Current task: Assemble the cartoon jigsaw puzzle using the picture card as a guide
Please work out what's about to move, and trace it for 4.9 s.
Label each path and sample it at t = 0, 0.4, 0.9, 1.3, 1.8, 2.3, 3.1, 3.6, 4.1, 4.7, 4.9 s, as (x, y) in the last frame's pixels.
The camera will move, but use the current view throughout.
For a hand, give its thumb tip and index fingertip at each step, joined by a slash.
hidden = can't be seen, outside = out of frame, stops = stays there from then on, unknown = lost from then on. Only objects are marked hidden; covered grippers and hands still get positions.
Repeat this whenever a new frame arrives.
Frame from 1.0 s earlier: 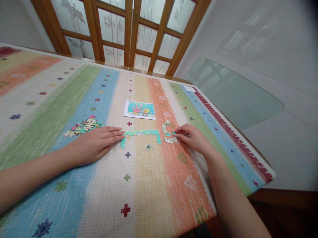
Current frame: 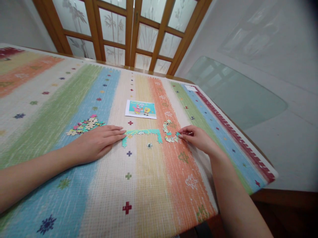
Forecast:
turquoise edge puzzle piece: (178, 134) (175, 134) (177, 134) (175, 136) (166, 140) (167, 142) (153, 150) (125, 146) (125, 148) stops
right hand: (179, 136)/(179, 134) (176, 135)/(178, 134) (177, 134)/(177, 135) (174, 136)/(174, 136) (167, 142)/(164, 138) (166, 145)/(167, 142) (153, 151)/(155, 151) (127, 150)/(128, 151) (122, 159)/(124, 152) (165, 123)/(162, 120) (179, 127)/(176, 126)

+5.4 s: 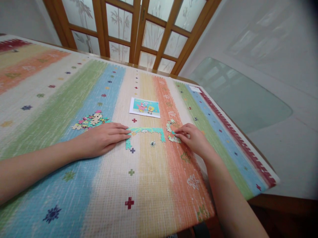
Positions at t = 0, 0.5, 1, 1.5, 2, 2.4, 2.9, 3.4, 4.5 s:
turquoise edge puzzle piece: (173, 133) (177, 132) (169, 147) (165, 144) stops
right hand: (176, 134)/(174, 134) (178, 132)/(180, 133) (171, 144)/(167, 146) (169, 141)/(164, 142) (168, 148)/(165, 145) (169, 147)/(167, 144) (168, 146)/(168, 146) (168, 149)/(168, 146) (167, 148)/(168, 144)

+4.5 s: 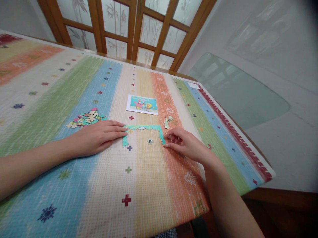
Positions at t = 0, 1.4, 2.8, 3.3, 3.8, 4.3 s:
puzzle piece with dark blue spot: (150, 141) (150, 141) (150, 141) (151, 142) (151, 145) (174, 127)
right hand: (165, 145)/(166, 141) (167, 139)/(163, 139) (152, 144)/(151, 142) (153, 144)/(153, 144) (154, 144)/(156, 145) (175, 126)/(175, 127)

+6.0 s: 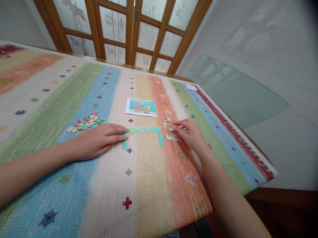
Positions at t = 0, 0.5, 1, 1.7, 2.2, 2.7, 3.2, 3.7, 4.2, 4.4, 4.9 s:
pale patterned puzzle piece: (174, 138) (169, 139) (168, 142) (175, 138) stops
right hand: (174, 127)/(173, 125) (170, 139)/(168, 139) (168, 143)/(168, 143) (184, 130)/(180, 129) (179, 137)/(178, 138) (180, 140)/(178, 140) (179, 140)/(178, 141) (179, 139)/(178, 141) (177, 133)/(171, 127) (174, 135)/(165, 130) (181, 133)/(176, 132)

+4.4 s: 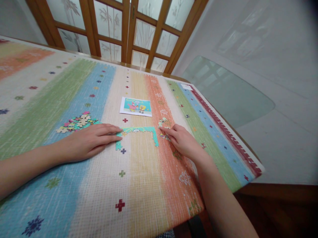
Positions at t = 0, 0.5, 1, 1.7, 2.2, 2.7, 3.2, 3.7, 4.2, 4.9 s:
right hand: (169, 134)/(160, 129) (176, 133)/(170, 131) (178, 134)/(171, 133) (177, 135)/(167, 129) stops

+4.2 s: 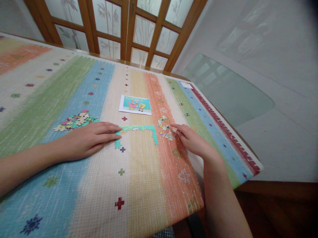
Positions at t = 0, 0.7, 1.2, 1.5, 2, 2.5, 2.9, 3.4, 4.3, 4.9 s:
pale patterned puzzle piece: (170, 138) (170, 138) (170, 137) (170, 137) (169, 136) (171, 136) (171, 136) (172, 137) (168, 140) (159, 145)
right hand: (178, 133)/(168, 126) (177, 132)/(169, 127) (170, 140)/(172, 137) (174, 139)/(171, 137) (172, 138)/(171, 137) (175, 138)/(172, 137) (175, 138)/(173, 138) (175, 139)/(175, 139) (169, 140)/(171, 143) (158, 146)/(161, 147)

